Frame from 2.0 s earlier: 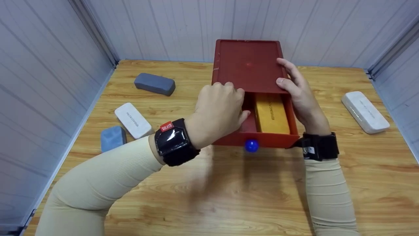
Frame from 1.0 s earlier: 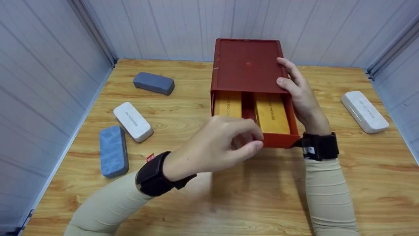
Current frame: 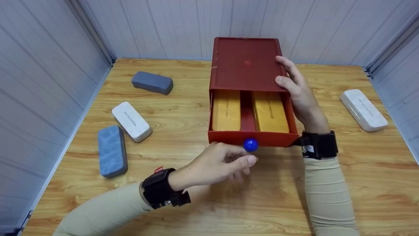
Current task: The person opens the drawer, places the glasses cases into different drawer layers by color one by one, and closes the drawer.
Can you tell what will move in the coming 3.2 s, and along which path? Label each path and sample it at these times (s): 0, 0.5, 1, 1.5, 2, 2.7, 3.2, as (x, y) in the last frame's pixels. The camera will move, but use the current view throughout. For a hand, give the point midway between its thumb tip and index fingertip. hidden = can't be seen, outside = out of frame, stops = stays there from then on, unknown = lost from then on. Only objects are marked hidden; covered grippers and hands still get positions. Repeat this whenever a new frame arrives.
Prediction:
red drawer with blue knob: (251, 130) (251, 130) (252, 130) (252, 128) (252, 125) (250, 114) (250, 107)
left hand: (254, 162) (253, 151) (255, 144) (255, 142) (254, 139) (252, 125) (252, 117)

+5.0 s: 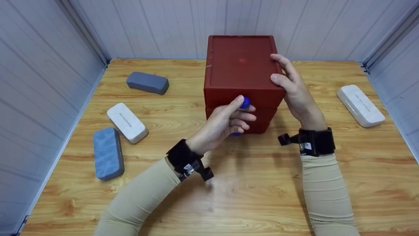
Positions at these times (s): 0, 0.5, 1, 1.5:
red drawer with blue knob: (260, 115) (260, 115) (260, 115) (241, 113)
left hand: (246, 103) (246, 116) (240, 126) (241, 124)
right hand: (269, 63) (270, 65) (263, 86) (264, 88)

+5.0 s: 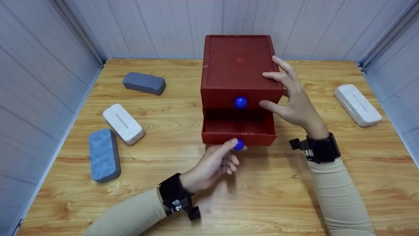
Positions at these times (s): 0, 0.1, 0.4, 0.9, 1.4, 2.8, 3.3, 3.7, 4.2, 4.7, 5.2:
red drawer with blue knob: (239, 128) (239, 128) (239, 130) (240, 132) stops
left hand: (240, 144) (240, 145) (241, 148) (241, 152) (241, 153) (242, 156) (242, 159) (233, 166) (190, 157) (144, 130) (113, 135)

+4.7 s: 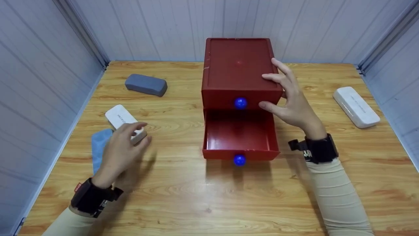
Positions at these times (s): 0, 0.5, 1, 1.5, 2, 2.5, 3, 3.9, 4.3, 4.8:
light blue patterned glasses case: (100, 147) (100, 147) (111, 152) (109, 153) (105, 149) (108, 134) (128, 125) (160, 126) (181, 134) (213, 137)
left hand: (146, 130) (115, 135) (111, 143) (109, 148) (102, 143) (106, 128) (128, 119) (166, 120) (185, 129) (219, 132)

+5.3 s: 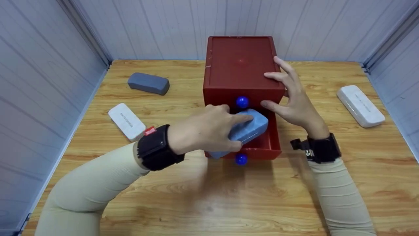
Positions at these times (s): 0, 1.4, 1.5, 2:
light blue patterned glasses case: (240, 132) (256, 129) (257, 129) (260, 124)
left hand: (245, 130) (252, 134) (251, 134) (254, 126)

